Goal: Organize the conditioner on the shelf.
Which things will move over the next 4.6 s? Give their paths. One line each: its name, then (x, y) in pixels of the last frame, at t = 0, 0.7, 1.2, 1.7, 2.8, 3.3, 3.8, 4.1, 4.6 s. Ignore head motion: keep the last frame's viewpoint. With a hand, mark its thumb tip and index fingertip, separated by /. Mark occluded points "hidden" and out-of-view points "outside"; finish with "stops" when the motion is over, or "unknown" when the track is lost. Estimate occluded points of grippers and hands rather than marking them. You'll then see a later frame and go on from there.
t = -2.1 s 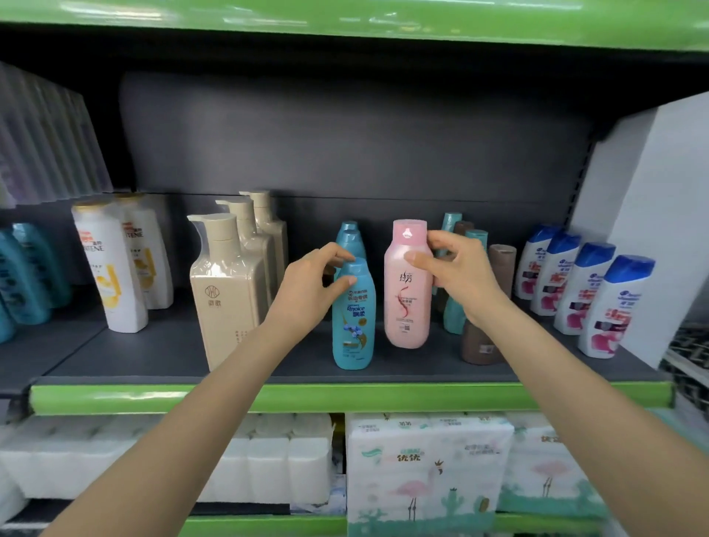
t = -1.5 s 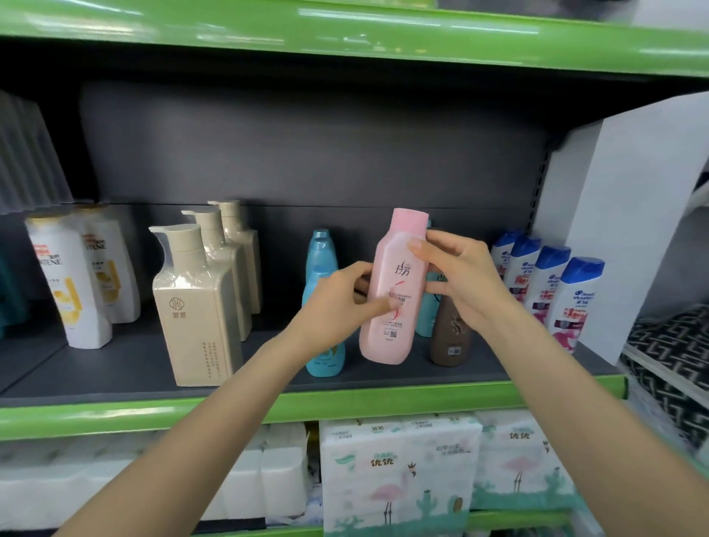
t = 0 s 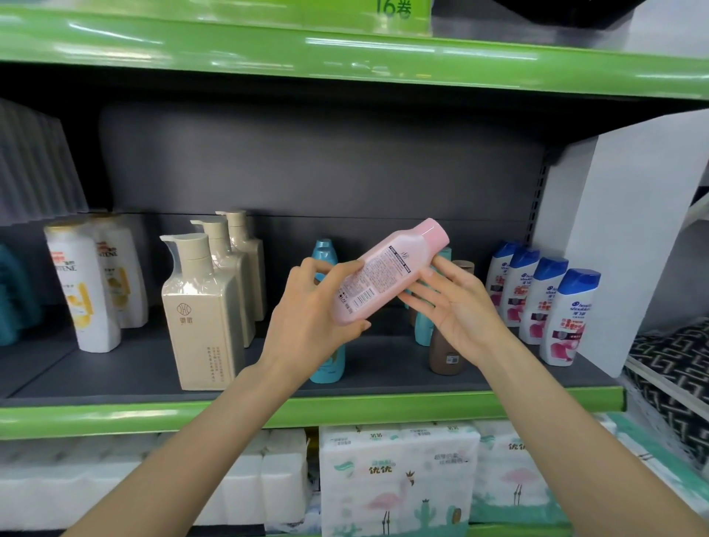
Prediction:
pink conditioner bottle: (388, 272) (395, 281) (373, 279) (333, 276) (327, 264) stops
blue Rejoice conditioner bottle: (323, 257) (323, 257) (323, 257) (323, 257) hidden (347, 268) (391, 264) (393, 273) (377, 265)
left hand: (368, 323)/(360, 256) (381, 316)/(388, 284) (324, 282)/(326, 266) (323, 284)/(324, 274) (314, 261)/(326, 248) (315, 260)/(329, 249) (377, 253)/(380, 219) (399, 282)/(395, 230) (369, 294)/(372, 238)
right hand: (420, 267)/(409, 248) (400, 247)/(389, 249) (368, 259)/(379, 250) (331, 277)/(332, 267) (332, 254)/(326, 242) (343, 245)/(344, 235) (391, 216)/(393, 208) (416, 220)/(409, 215) (389, 246)/(383, 242)

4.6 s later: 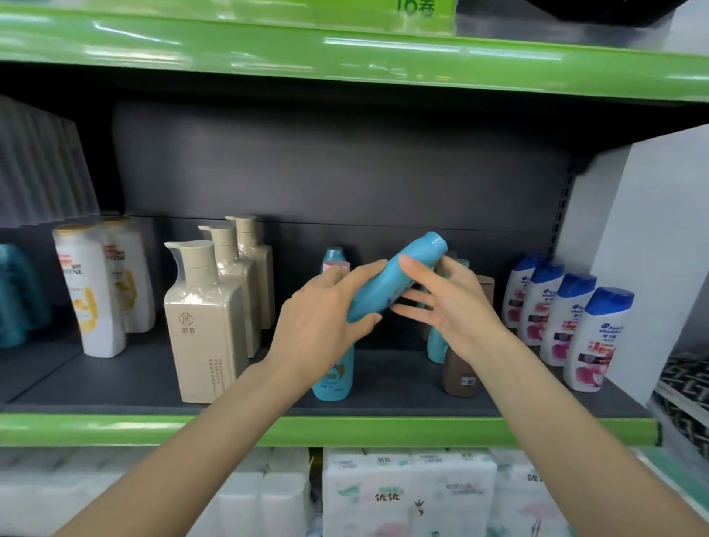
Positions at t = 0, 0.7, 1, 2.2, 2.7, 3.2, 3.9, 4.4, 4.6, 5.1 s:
blue Rejoice conditioner bottle: (390, 282) (393, 281) (385, 276) (397, 225) (354, 269) (339, 261) (346, 264) stops
blue Rejoice conditioner bottle: (335, 256) (335, 256) (335, 256) (335, 256) (335, 256) (335, 255) (335, 255) (358, 271) (377, 268) (390, 285)
left hand: (380, 311)/(385, 251) (362, 339)/(362, 284) (369, 318)/(362, 266) (303, 272)/(336, 259) (295, 279)/(334, 259) (295, 284)/(334, 262) (336, 273)/(336, 265) (333, 270)/(334, 265) (336, 268)/(336, 262) (378, 280)/(371, 241)
right hand: (402, 260)/(397, 255) (425, 255)/(413, 247) (417, 249)/(409, 243) (401, 223)/(413, 214) (348, 273)/(351, 260) (344, 294)/(340, 280) (338, 258)/(342, 248) (351, 252)/(358, 245) (367, 240)/(373, 229) (394, 234)/(391, 232)

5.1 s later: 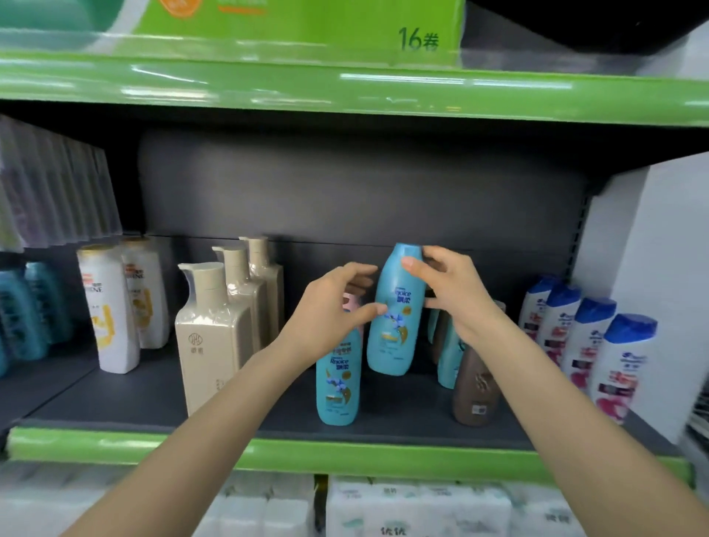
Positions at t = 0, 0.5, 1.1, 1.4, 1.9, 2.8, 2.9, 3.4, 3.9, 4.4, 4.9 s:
blue Rejoice conditioner bottle: (397, 310) (380, 317) (388, 291) (374, 293) (364, 301) (391, 281) (393, 276) (385, 247) (380, 258) (374, 314) (369, 310)
left hand: (384, 305)/(378, 265) (387, 331)/(376, 295) (371, 340)/(368, 286) (361, 347)/(356, 285) (333, 358)/(337, 291) (346, 291)/(359, 279) (346, 284)/(356, 273) (335, 273)/(327, 259) (340, 278)/(348, 271) (333, 279)/(344, 278) (333, 279)/(344, 277)
right hand: (401, 258)/(398, 256) (410, 257)/(395, 263) (419, 252)/(411, 254) (414, 260)/(401, 257) (410, 272)/(396, 265) (420, 260)/(405, 247) (420, 253)/(413, 241) (405, 234)/(418, 231) (383, 250)/(401, 246) (367, 301)/(377, 289) (367, 295)/(371, 280)

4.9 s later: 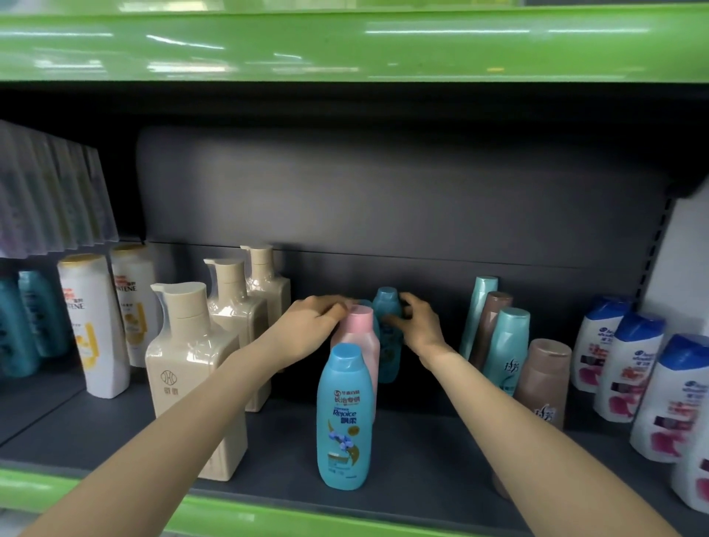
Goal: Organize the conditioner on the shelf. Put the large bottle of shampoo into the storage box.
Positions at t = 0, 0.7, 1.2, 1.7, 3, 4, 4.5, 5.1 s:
blue Rejoice conditioner bottle: (388, 333) (363, 299) stops
large beige pump shampoo bottle: (195, 383) (195, 383) (195, 383) (195, 383) (146, 383) (130, 365) (83, 391) (82, 396)
left hand: (343, 301)/(357, 297) (342, 295)/(355, 297) (282, 285)/(295, 275) (147, 327)/(138, 285) (120, 409)/(120, 345) (73, 456)/(102, 355) (54, 411)/(79, 324) (78, 406)/(91, 312)
right hand: (385, 316)/(391, 297) (376, 300)/(385, 281) (329, 270)/(318, 258) (184, 327)/(208, 298) (162, 336)/(190, 331) (159, 332)/(186, 318) (125, 365)/(142, 321) (112, 351)/(159, 294)

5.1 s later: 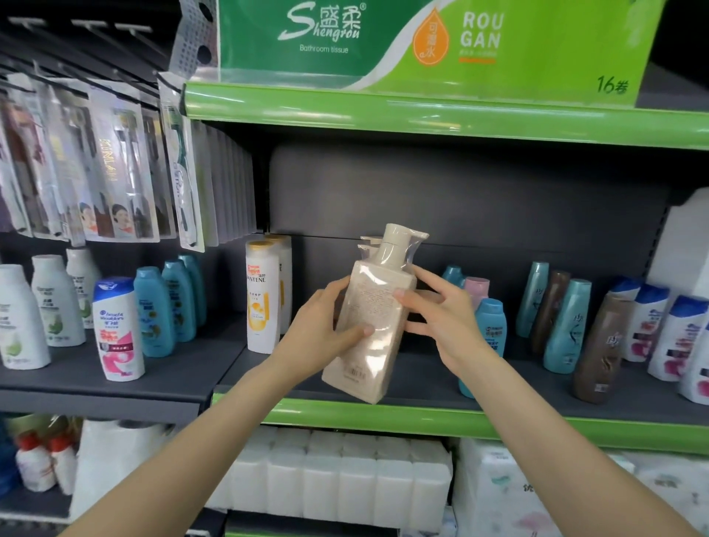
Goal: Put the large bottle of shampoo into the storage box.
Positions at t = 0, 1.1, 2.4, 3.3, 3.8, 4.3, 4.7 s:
large beige pump shampoo bottle: (373, 320) (389, 313) (381, 331) stops
large beige pump shampoo bottle: (371, 250) (371, 250) (371, 250) (379, 257) (414, 298) (452, 323) (442, 339)
left hand: (373, 326)/(358, 272) (400, 311)/(390, 261) (372, 330)/(367, 293) (379, 267)/(385, 255) (385, 269)/(381, 255) (388, 266)/(381, 253) (425, 294)/(411, 267)
right hand: (394, 291)/(401, 260) (391, 283)/(408, 276) (388, 312)/(396, 289) (371, 254)/(379, 245) (398, 254)/(409, 250) (439, 259)/(447, 254) (438, 260)/(442, 253)

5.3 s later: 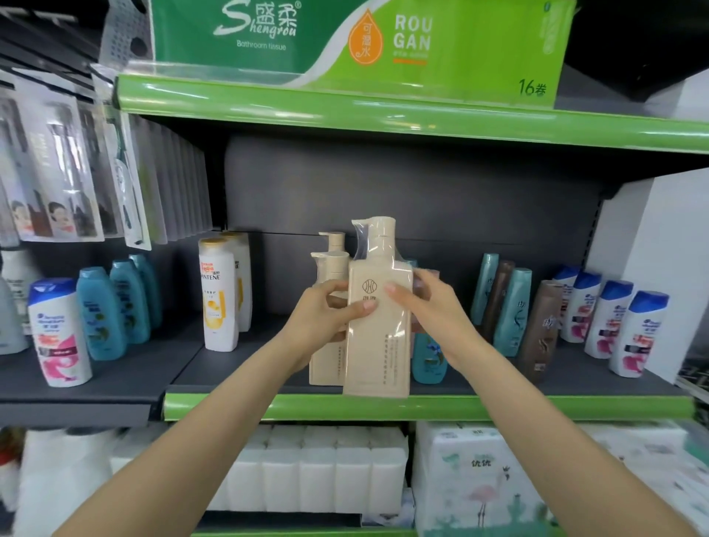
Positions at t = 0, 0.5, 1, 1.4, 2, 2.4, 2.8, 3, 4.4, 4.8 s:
large beige pump shampoo bottle: (379, 316) (369, 311) (366, 295) (373, 295) (372, 291) (361, 289) (369, 311) (370, 324) outside outside
left hand: (376, 301)/(368, 288) (363, 295)/(357, 283) (352, 319)/(344, 270) (386, 331)/(359, 265) (375, 325)/(368, 276) (373, 320)/(354, 287) (360, 330)/(356, 296) (352, 326)/(348, 305) outside outside
right hand: (387, 284)/(389, 272) (380, 302)/(385, 294) (379, 285)/(383, 280) (382, 285)/(389, 280) (387, 274)/(371, 274) (368, 288)/(377, 275) (381, 304)/(375, 289) (381, 314)/(381, 294) outside outside

